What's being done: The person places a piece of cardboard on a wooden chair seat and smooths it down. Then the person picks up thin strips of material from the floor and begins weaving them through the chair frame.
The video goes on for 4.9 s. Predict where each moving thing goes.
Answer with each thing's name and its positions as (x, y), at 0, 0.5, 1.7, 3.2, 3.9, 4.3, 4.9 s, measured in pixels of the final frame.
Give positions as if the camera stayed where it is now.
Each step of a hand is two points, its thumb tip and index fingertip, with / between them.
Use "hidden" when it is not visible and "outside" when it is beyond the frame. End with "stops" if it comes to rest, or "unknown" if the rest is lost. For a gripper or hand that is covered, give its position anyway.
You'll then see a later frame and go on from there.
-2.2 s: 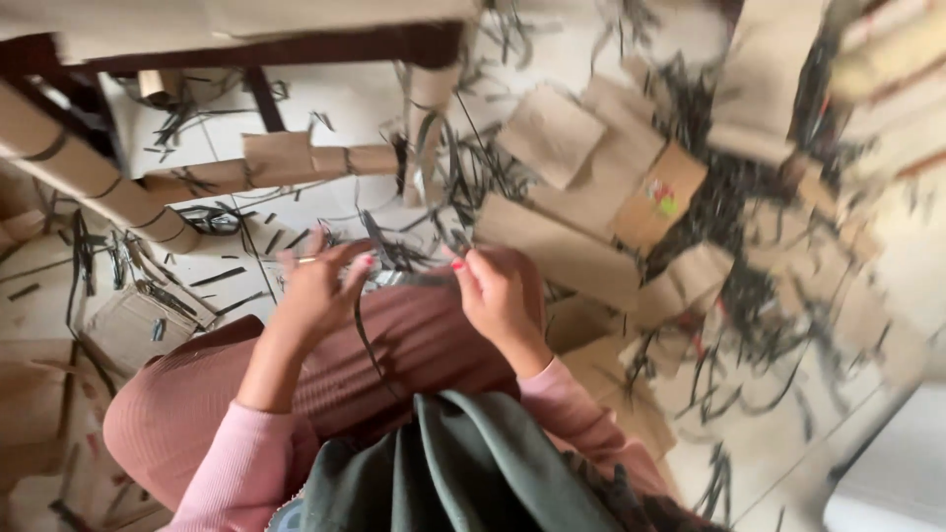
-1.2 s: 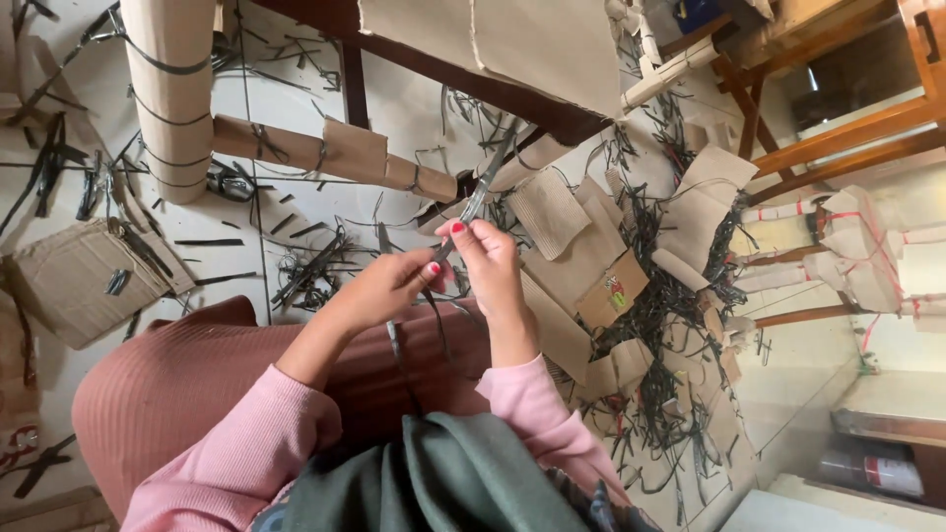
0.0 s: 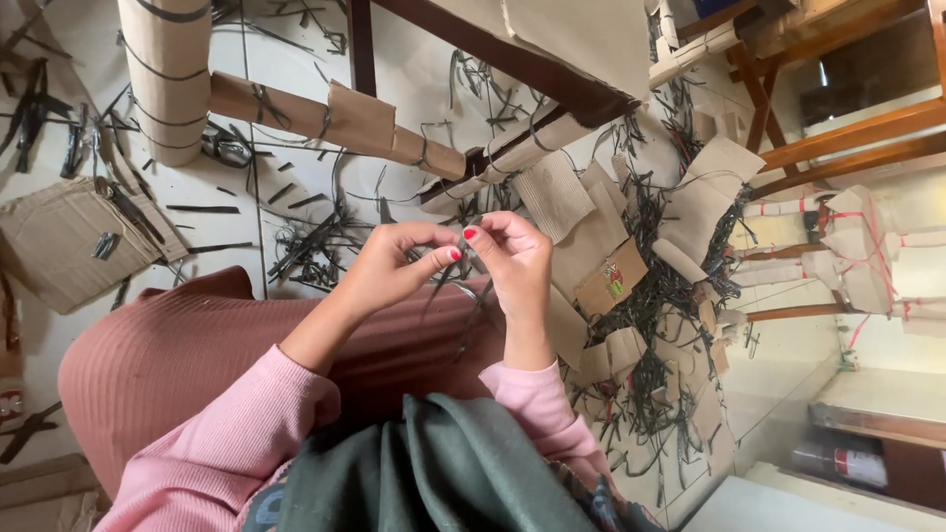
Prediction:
black plastic strip: (461, 251) (462, 251) (463, 254) (458, 264) (451, 250) (455, 272) (472, 232)
left hand: (460, 252)/(466, 246) (464, 253)/(460, 235) (460, 254)/(465, 250) (448, 265)/(452, 255) (419, 214)/(426, 213) (414, 209)/(416, 198) (388, 195)/(394, 222)
right hand: (465, 227)/(471, 226) (464, 233)/(476, 236) (464, 252)/(480, 240) (471, 259)/(468, 253) (491, 251)/(493, 257) (456, 277)/(463, 260) (532, 252)/(535, 279)

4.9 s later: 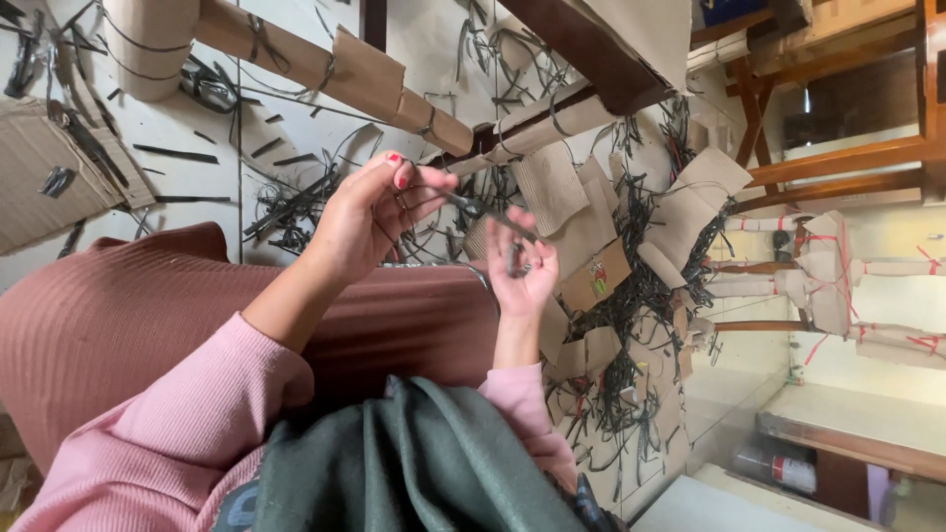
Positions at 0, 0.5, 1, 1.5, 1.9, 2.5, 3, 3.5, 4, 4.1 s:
black plastic strip: (480, 211) (450, 244) (485, 235) (473, 243) (473, 235) (430, 227) (441, 199) (486, 232) (443, 228) (440, 223)
left hand: (400, 160)/(403, 191) (427, 253)/(432, 240) (445, 251)/(441, 255) (437, 206)/(433, 217) (423, 238)/(425, 235) (373, 139)/(403, 166) (312, 114)/(329, 140) (405, 218)/(391, 184) (365, 120)/(342, 62) (383, 135)/(366, 77)
right hand: (536, 240)/(535, 268) (469, 250)/(477, 234) (567, 237)/(567, 243) (484, 250)/(500, 250) (542, 235)/(543, 239) (450, 286)/(452, 281) (563, 231)/(555, 250) (635, 251)/(610, 270) (501, 257)/(529, 279) (505, 256)/(531, 278)

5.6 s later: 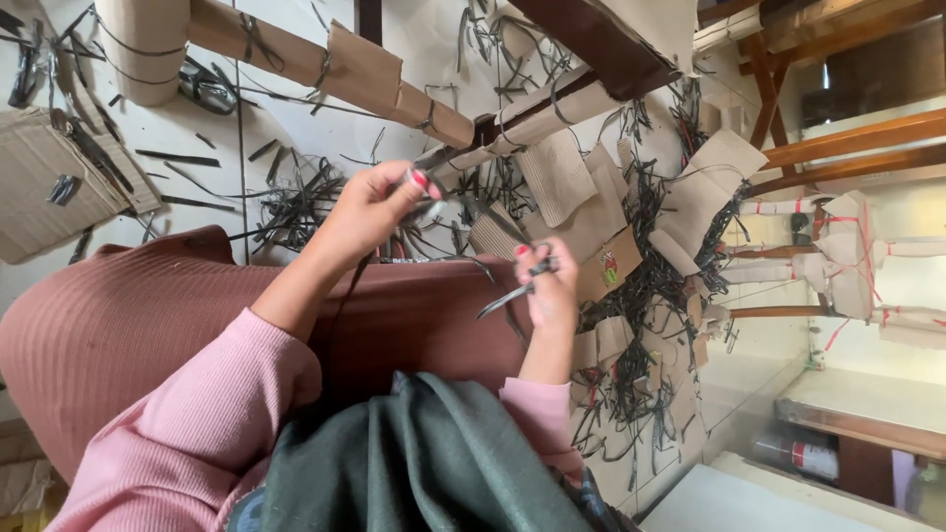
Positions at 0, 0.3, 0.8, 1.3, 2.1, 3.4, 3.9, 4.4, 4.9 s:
black plastic strip: (458, 199) (417, 194) (341, 179) (411, 203) (464, 226) (455, 212) (430, 206) (438, 199) (429, 193)
left hand: (420, 176)/(432, 192) (391, 152)/(408, 177) (301, 111)/(334, 130) (399, 159)/(419, 186) (429, 229)/(427, 221) (434, 222)/(432, 201) (417, 175)/(410, 193) (420, 197)/(424, 207) (400, 159)/(422, 172)
right hand: (518, 246)/(538, 258) (448, 288)/(459, 244) (450, 290)/(485, 229) (436, 201)/(434, 193) (566, 201)/(563, 215) (452, 236)/(462, 249) (451, 231)/(439, 241) (458, 221)/(467, 184) (486, 189)/(475, 192)

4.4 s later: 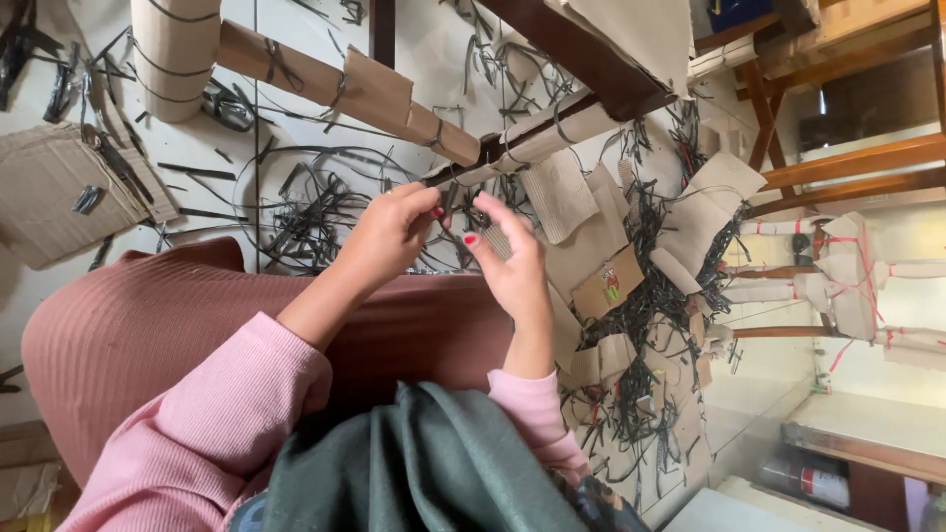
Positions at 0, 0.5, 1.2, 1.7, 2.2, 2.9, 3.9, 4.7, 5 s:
black plastic strip: (446, 214) (438, 208) (472, 240) (462, 239) (431, 214) (477, 208) (448, 251) (481, 255) (482, 229)
left hand: (429, 212)/(433, 221) (411, 176)/(432, 188) (448, 234)/(437, 240) (445, 241)/(417, 203) (394, 146)/(408, 176) (413, 258)/(417, 232) (436, 247)/(472, 237) (486, 263)/(479, 231) (471, 233)/(475, 232)
right hand: (465, 234)/(474, 199) (493, 205)/(482, 207) (555, 220)/(546, 233) (517, 239)/(517, 244) (454, 259)/(456, 258) (564, 228)/(541, 229) (492, 279)/(483, 245) (480, 236)/(486, 242) (491, 231)/(489, 227)

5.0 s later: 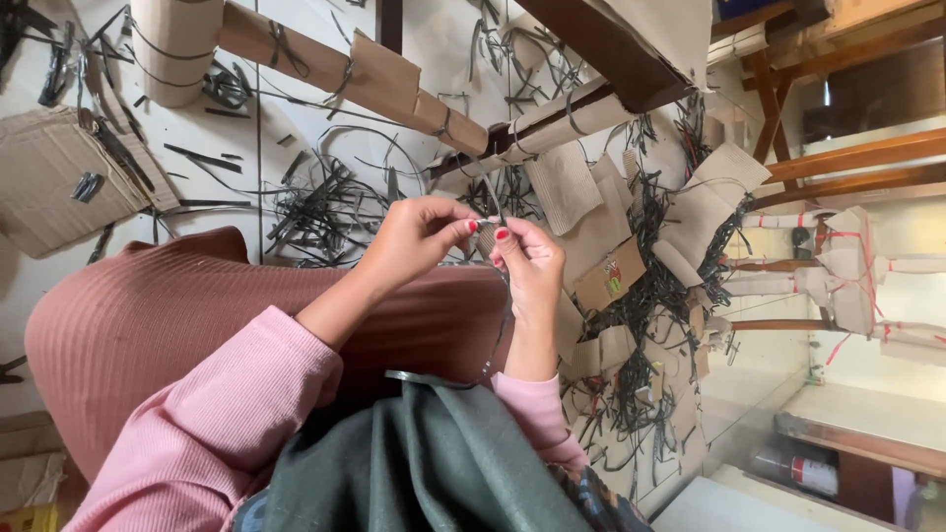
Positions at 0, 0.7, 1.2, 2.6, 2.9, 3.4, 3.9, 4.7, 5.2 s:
black plastic strip: (489, 223) (429, 220) (504, 269) (534, 271) (528, 271) (460, 237) (467, 236) (467, 229) (442, 211)
left hand: (478, 227)/(482, 227) (446, 178)/(467, 197) (417, 169)/(490, 190) (377, 201)/(376, 196) (484, 229)/(487, 238) (455, 200)/(476, 185) (424, 207)/(434, 207) (443, 247)/(438, 247) (403, 134)/(412, 163)
right hand: (498, 225)/(496, 221) (451, 328)/(441, 325) (507, 230)/(503, 240) (633, 251)/(633, 252) (616, 251)/(617, 254) (470, 258)/(476, 251) (545, 232)/(539, 246) (503, 237)/(519, 248) (500, 240)/(494, 240)

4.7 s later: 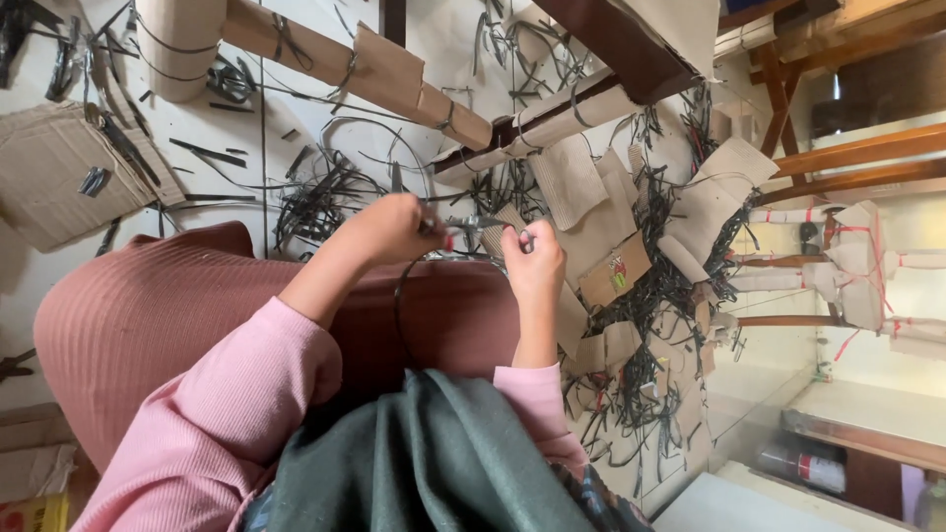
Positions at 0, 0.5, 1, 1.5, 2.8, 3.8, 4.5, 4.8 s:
black plastic strip: (470, 223) (444, 205) (465, 211) (557, 238) hidden hidden hidden hidden
black plastic strip: (518, 297) (518, 297) (518, 297) (518, 297) (488, 242) (484, 214) (488, 223) (489, 221)
left hand: (446, 242)/(440, 241) (405, 127)/(414, 157) (392, 193)/(394, 189) (422, 238)/(400, 198) (476, 192)/(484, 223) (488, 212)/(495, 205) (494, 230)/(495, 197) (490, 216)/(484, 186)
right hand: (506, 232)/(522, 242) (503, 235)/(497, 235) (597, 232)/(590, 244) (631, 255)/(619, 270) (513, 218)/(511, 197) (489, 231)/(484, 235) (494, 234)/(498, 240) (494, 235)/(495, 242)

